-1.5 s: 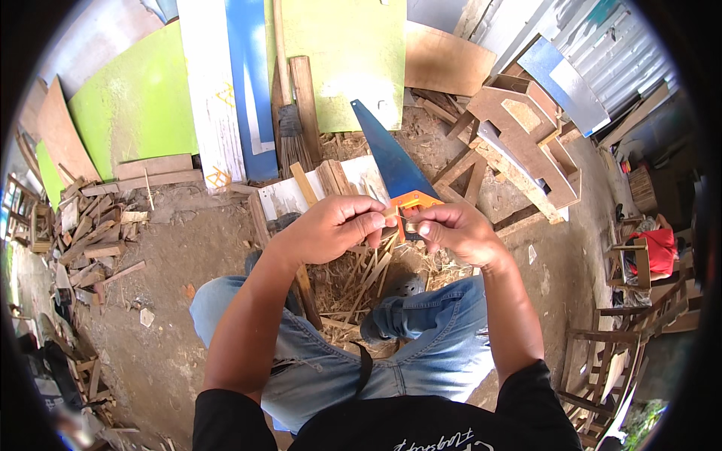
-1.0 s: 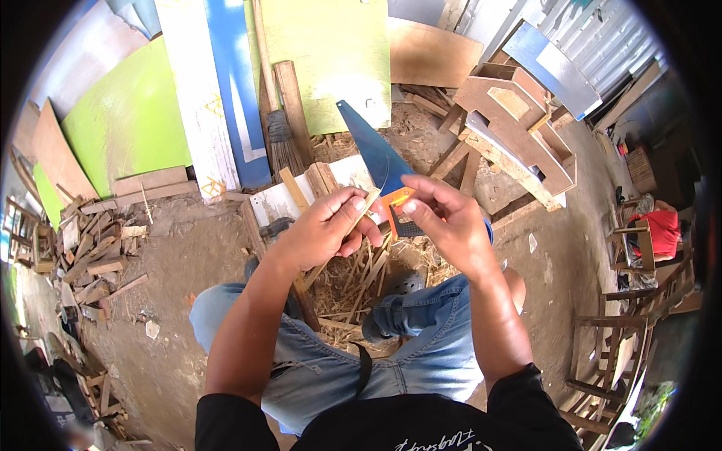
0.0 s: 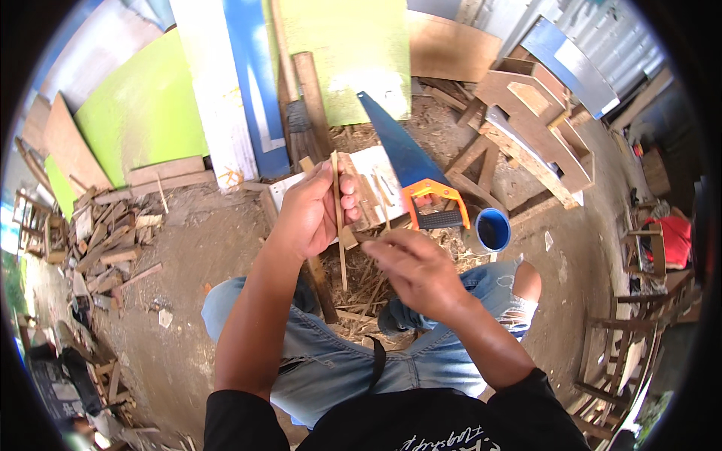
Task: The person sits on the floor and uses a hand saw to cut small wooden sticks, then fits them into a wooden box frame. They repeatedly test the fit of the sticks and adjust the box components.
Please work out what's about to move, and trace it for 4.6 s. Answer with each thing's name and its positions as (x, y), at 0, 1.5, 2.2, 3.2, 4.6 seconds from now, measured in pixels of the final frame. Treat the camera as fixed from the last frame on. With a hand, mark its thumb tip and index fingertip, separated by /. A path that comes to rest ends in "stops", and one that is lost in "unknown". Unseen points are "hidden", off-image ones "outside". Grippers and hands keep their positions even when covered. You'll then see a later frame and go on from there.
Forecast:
thin wooden stick: (340, 220) (552, 132) (551, 131) (562, 141) (567, 145)
left hand: (325, 161)/(340, 171) (253, 220)/(251, 234) (257, 222)/(256, 234) (255, 220)/(253, 232) (265, 217)/(263, 226)
right hand: (387, 266)/(370, 245) (561, 145)/(560, 140) (558, 146)/(559, 143) (582, 161)/(580, 155) (584, 173)/(584, 170)

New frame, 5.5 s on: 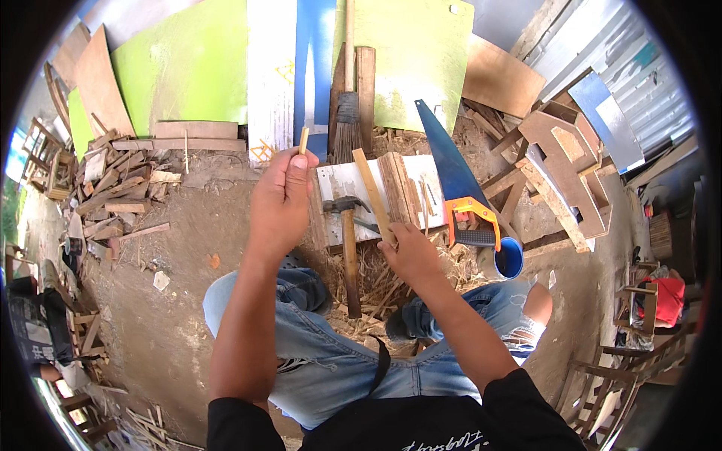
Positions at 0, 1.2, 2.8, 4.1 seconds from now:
thin wooden stick: (302, 144) (339, 205) (412, 218) hidden
small steel knife: (370, 227) (367, 231) (427, 214) (408, 224)
left hand: (302, 157)/(315, 164) (334, 211)/(341, 216) (414, 225)/(411, 222) (412, 227)/(413, 227)
right hand: (384, 243)/(393, 225) (381, 242)/(385, 239) (441, 229)/(434, 234) (419, 240)/(438, 240)

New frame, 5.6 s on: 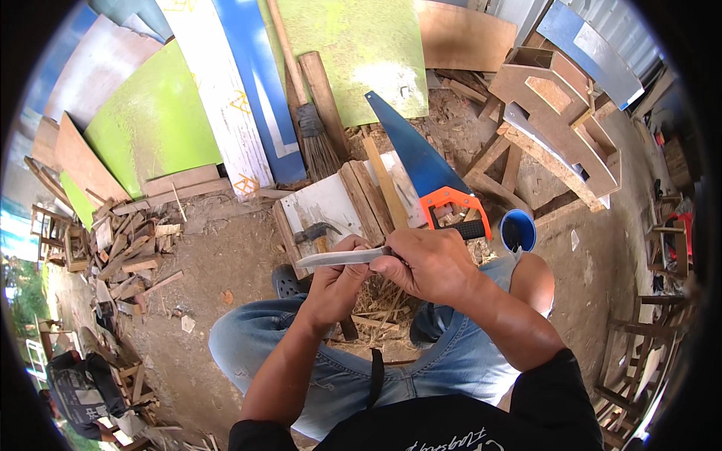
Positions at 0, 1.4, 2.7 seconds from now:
small steel knife: (354, 257) (428, 149) (386, 223)
left hand: (365, 250)/(374, 256) (377, 291)/(375, 303) (379, 280)/(380, 286)
right hand: (373, 267)/(401, 255) (438, 162)/(452, 178) (400, 222)/(424, 220)

